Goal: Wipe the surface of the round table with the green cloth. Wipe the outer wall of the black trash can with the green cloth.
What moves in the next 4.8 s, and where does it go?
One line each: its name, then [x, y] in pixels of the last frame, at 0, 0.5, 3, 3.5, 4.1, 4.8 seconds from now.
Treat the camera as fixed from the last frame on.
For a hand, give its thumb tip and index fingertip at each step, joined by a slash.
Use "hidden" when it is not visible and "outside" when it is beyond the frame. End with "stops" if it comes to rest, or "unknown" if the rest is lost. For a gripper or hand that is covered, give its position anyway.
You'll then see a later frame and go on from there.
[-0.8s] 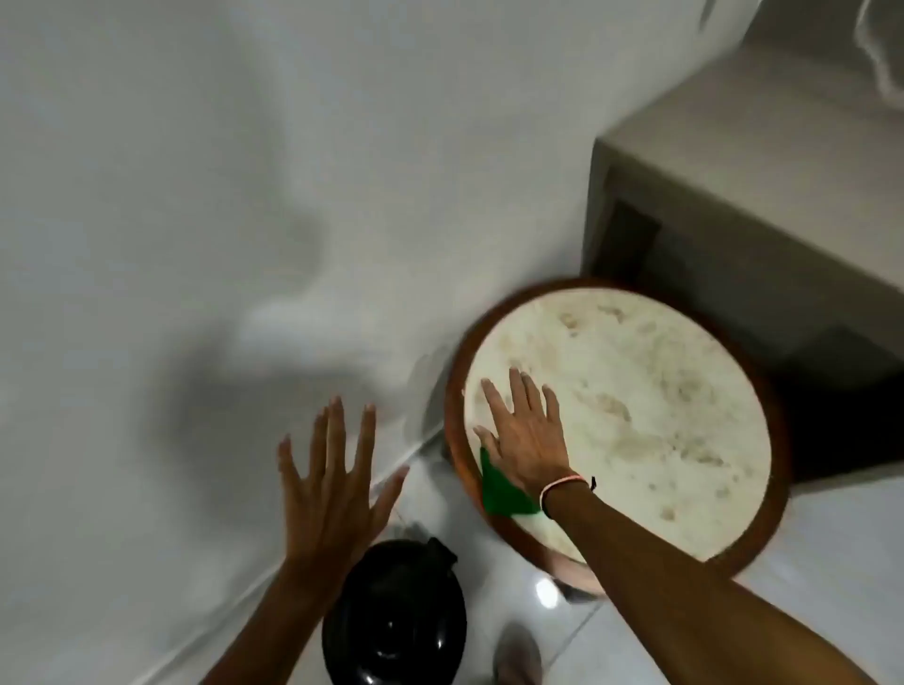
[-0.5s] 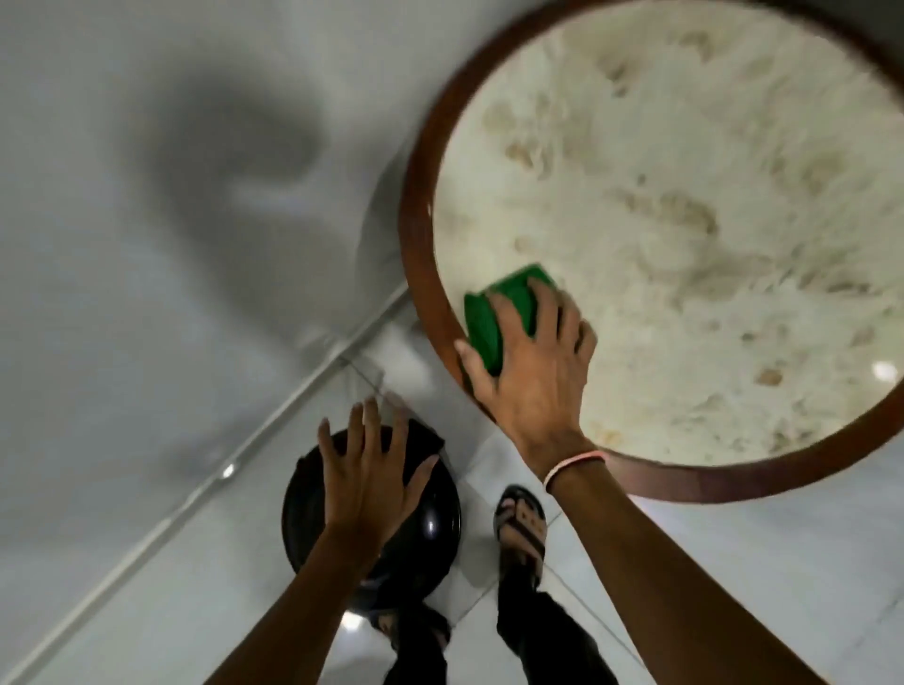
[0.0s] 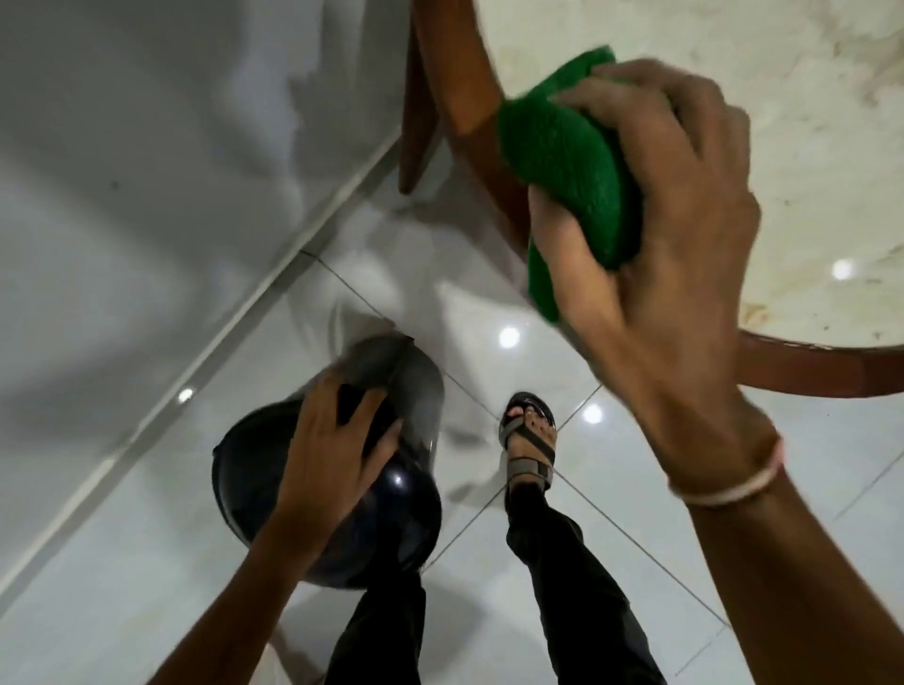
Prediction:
green cloth: [569, 172] [311, 436] hidden hidden [407, 452] [360, 477]
black trash can: [343, 463] [267, 484] hidden hidden [301, 509] [328, 532]
left hand: [399, 419]/[375, 397] [227, 502]/[240, 454] unknown
right hand: [558, 202]/[576, 108] [303, 444]/[302, 417] unknown

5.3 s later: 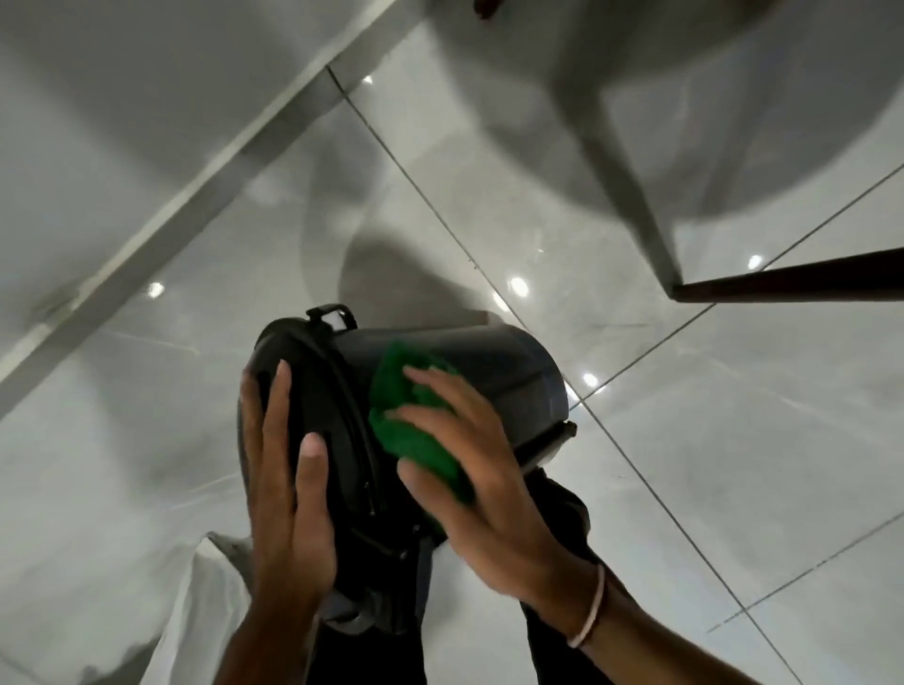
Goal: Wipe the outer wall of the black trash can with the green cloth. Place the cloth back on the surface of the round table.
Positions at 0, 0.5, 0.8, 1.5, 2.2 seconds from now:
green cloth: [417, 417] [360, 375] [496, 331] [552, 309] outside
black trash can: [403, 445] [395, 453] [384, 453] [386, 444] [423, 242]
left hand: [306, 440]/[280, 369] [293, 475]/[273, 408] [325, 506]/[336, 422] [401, 392]/[364, 367] outside/[317, 28]
right hand: [395, 461]/[378, 419] [353, 414]/[337, 381] [490, 328]/[492, 311] [561, 305]/[550, 276] unknown

